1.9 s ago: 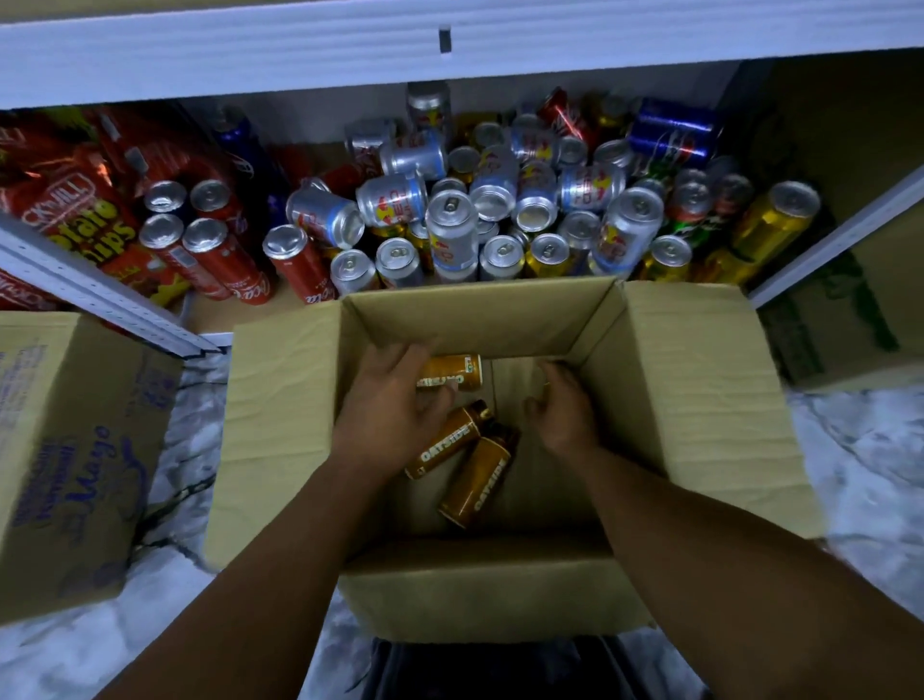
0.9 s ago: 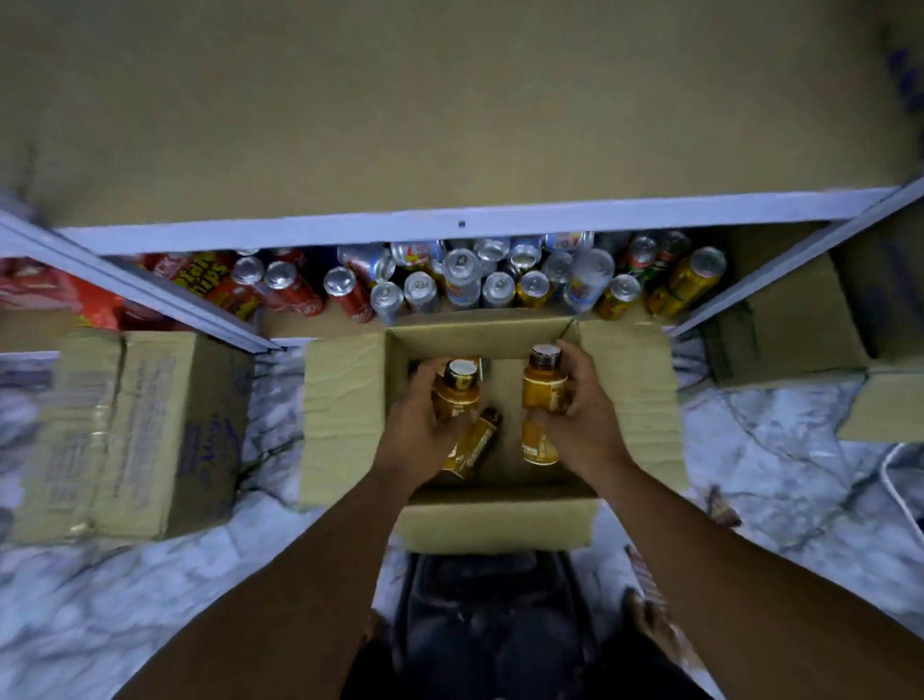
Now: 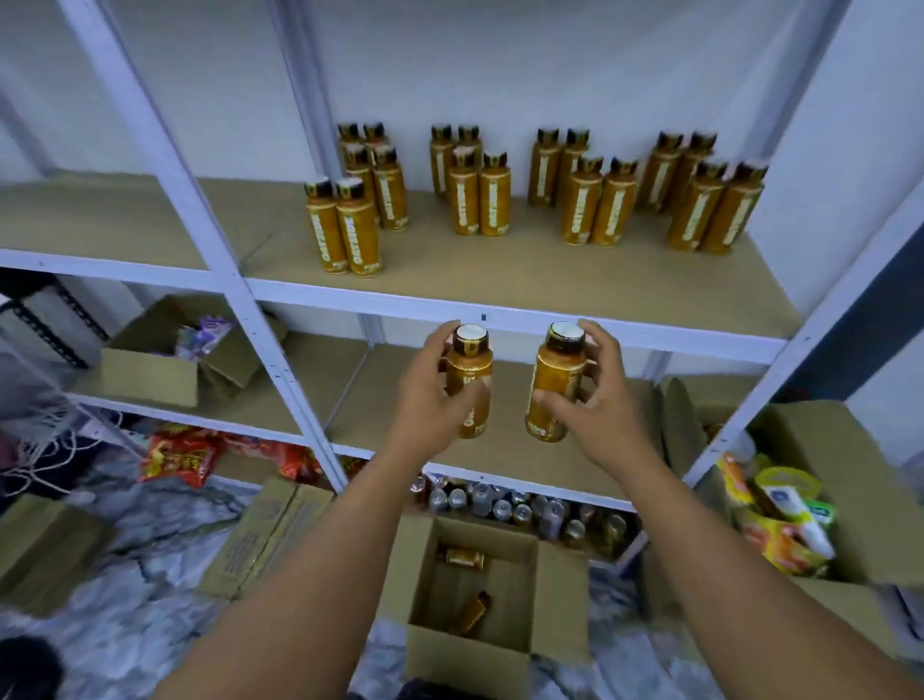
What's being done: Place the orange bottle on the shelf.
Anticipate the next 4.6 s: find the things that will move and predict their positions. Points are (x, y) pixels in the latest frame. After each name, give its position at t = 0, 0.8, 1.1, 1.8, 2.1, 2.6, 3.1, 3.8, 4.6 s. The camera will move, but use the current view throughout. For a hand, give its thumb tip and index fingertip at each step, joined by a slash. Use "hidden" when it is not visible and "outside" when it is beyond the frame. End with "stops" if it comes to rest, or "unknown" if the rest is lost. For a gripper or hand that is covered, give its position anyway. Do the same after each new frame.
orange Oatside bottle: (468, 382) (412, 239) (421, 230) (435, 232) (436, 235) (440, 235) (444, 236) (448, 240) (450, 242)
orange Oatside bottle: (556, 382) (495, 252) stops
left hand: (485, 381)/(469, 325) (427, 234)/(406, 190) (437, 227)/(414, 180) (447, 259)/(409, 202) (445, 261)/(409, 206) (447, 260)/(412, 209) (449, 260)/(418, 208) (452, 261)/(424, 210) (454, 261)/(427, 211)
right hand: (536, 395)/(574, 322) (464, 251)/(501, 187) (465, 242)/(499, 180) (463, 249)/(524, 198) (466, 254)/(521, 209) (470, 254)/(516, 215) (464, 257)/(497, 222) stops

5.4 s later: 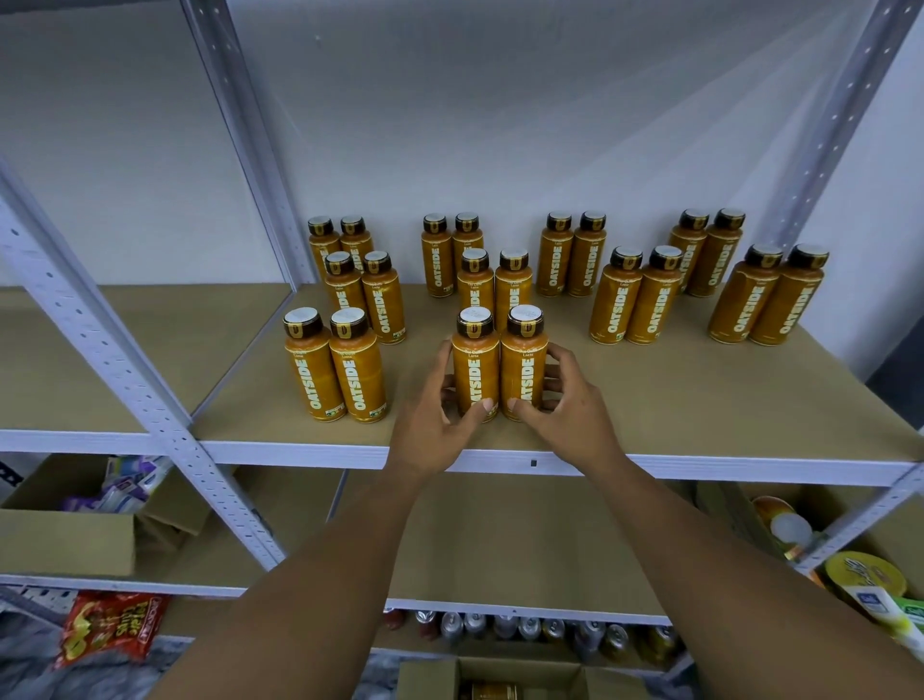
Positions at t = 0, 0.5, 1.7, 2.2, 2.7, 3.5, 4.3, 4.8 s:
orange Oatside bottle: (491, 691) (491, 691) (491, 691) (491, 691) (491, 691) outside (519, 690) (522, 667)
orange Oatside bottle: hidden outside outside outside outside outside outside (548, 685)
left hand: (493, 400)/(445, 338) (492, 399)/(445, 338) (499, 639)/(481, 588) outside/(477, 664) outside/(487, 688) outside/(490, 686) outside/(487, 675) (515, 693)/(504, 651)
right hand: (507, 397)/(542, 343) (509, 399)/(543, 343) (542, 603)/(558, 567) outside/(579, 679) outside outside outside/(569, 694) (543, 695)/(561, 646)

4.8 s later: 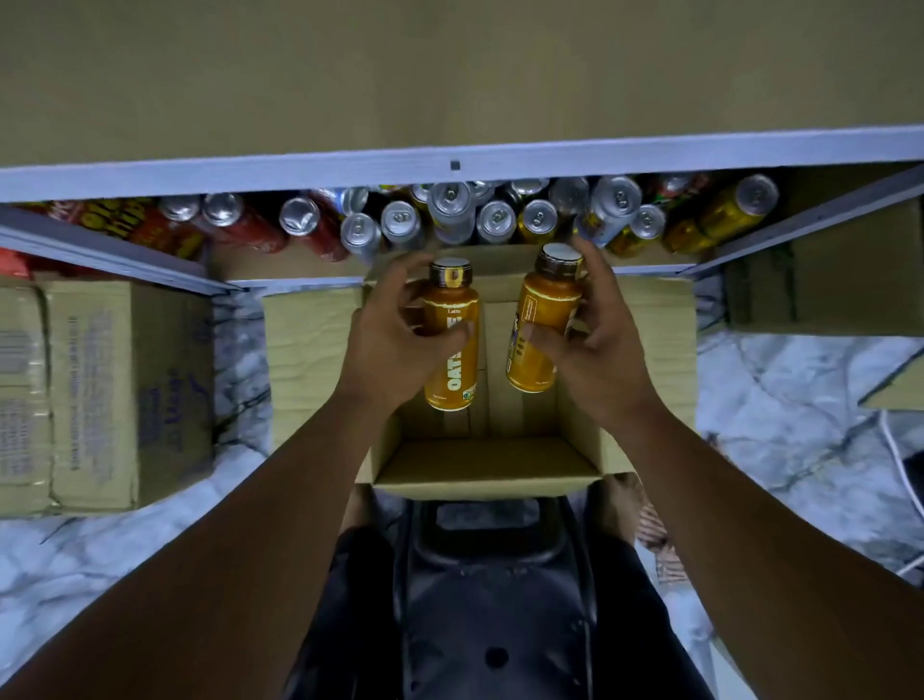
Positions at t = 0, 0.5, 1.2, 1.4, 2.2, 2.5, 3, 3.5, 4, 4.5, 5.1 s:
orange Oatside bottle: (543, 319) (713, 425) hidden hidden hidden hidden hidden hidden hidden hidden hidden
left hand: (465, 329)/(438, 262) (451, 366)/(315, 99) unknown
right hand: (523, 328)/(571, 238) (617, 446)/(836, 91) unknown

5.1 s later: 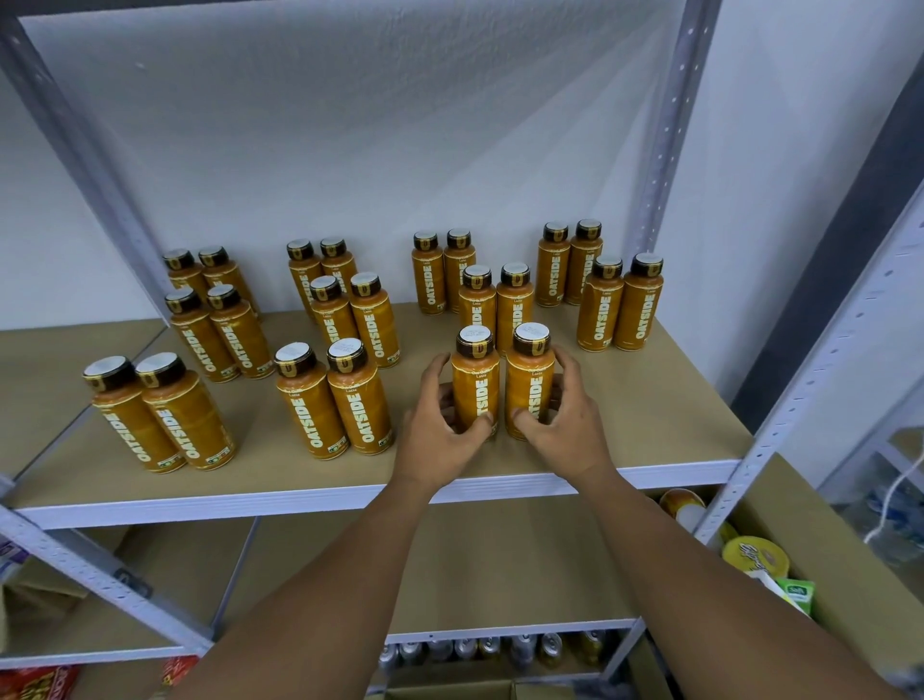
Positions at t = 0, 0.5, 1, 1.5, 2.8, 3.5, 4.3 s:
left hand: (491, 414)/(442, 354) (498, 420)/(450, 354) (498, 422)/(450, 354) (500, 423)/(452, 355) (501, 424)/(455, 356) (504, 433)/(461, 360) (447, 541)/(448, 496)
right hand: (513, 408)/(550, 346) (514, 404)/(552, 344) (514, 414)/(548, 352) (511, 414)/(547, 353) (508, 417)/(546, 351) (512, 429)/(552, 358) (515, 535)/(516, 506)

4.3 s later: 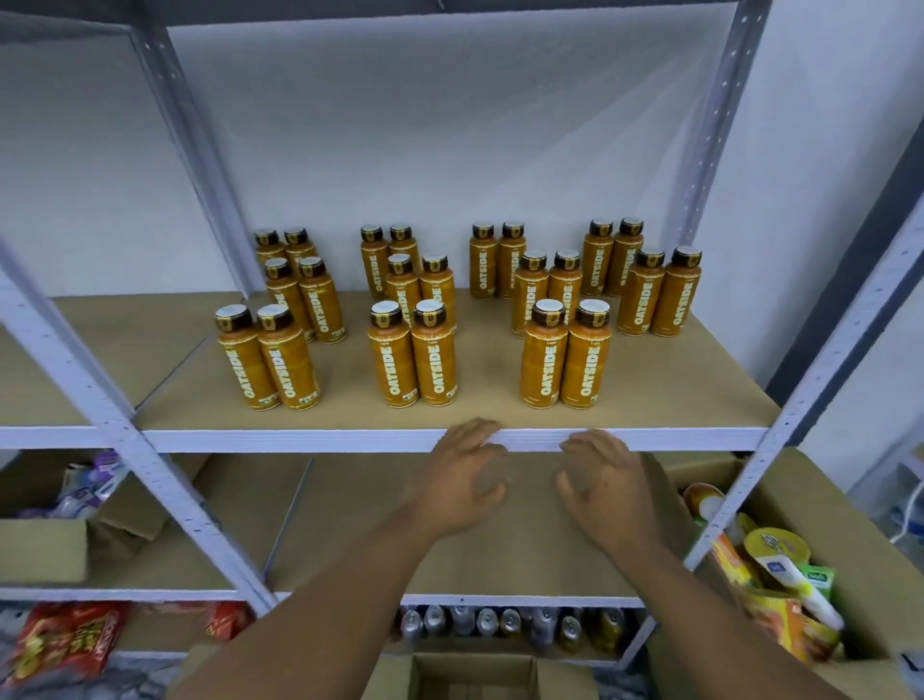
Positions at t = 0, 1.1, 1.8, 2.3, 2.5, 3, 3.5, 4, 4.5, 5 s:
orange Oatside bottle: (248, 358) (239, 360) (243, 360) (213, 363) (202, 364) (188, 365) stops
orange Oatside bottle: (289, 357) (282, 359) (282, 359) (254, 360) (242, 361) (229, 362) stops
left hand: (506, 477)/(505, 443) (240, 346)/(249, 311) (238, 350)/(240, 298) (208, 352)/(210, 300) (194, 353)/(196, 302) (179, 354)/(180, 304) stops
right hand: (564, 479)/(566, 454) (262, 339)/(270, 297) (262, 349)/(269, 301) (231, 350)/(240, 301) (220, 350)/(230, 303) (208, 350)/(217, 302) stops

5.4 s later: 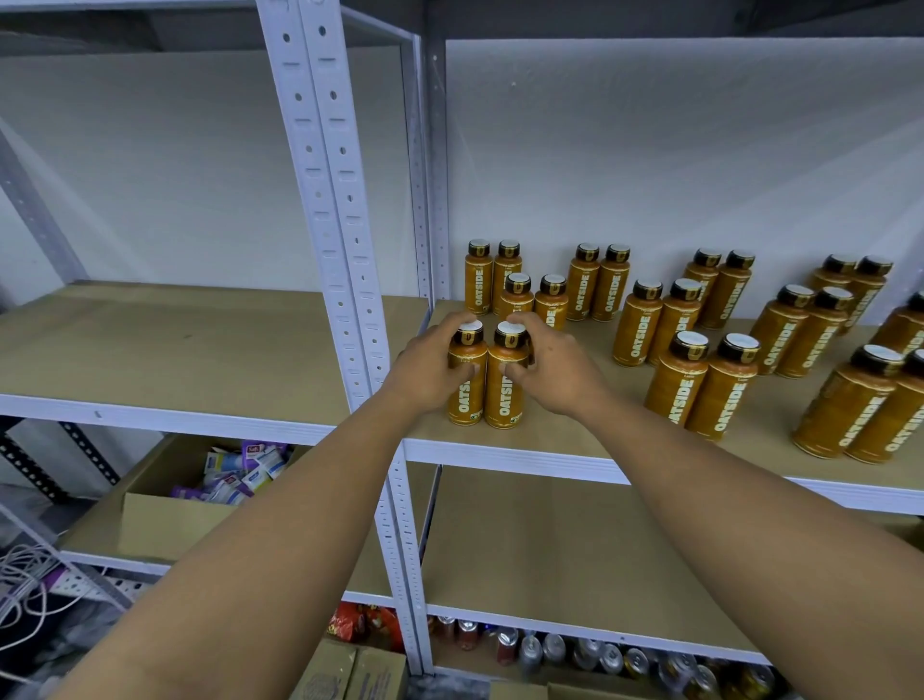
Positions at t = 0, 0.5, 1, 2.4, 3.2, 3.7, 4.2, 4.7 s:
orange Oatside bottle: (514, 297) (514, 297) (514, 297) (517, 311) (495, 313) (478, 314) stops
orange Oatside bottle: (550, 302) (550, 302) (550, 302) (554, 295) (533, 294) (517, 292) stops
left hand: (475, 367)/(474, 314) (475, 365)/(474, 313) (487, 290)/(475, 262) (524, 294)/(523, 274) (500, 296)/(503, 276) (485, 296)/(480, 273) stops
right hand: (503, 365)/(509, 312) (503, 364)/(509, 312) (516, 296)/(527, 271) (547, 291)/(550, 275) (524, 296)/(525, 277) (508, 296)/(508, 279) stops

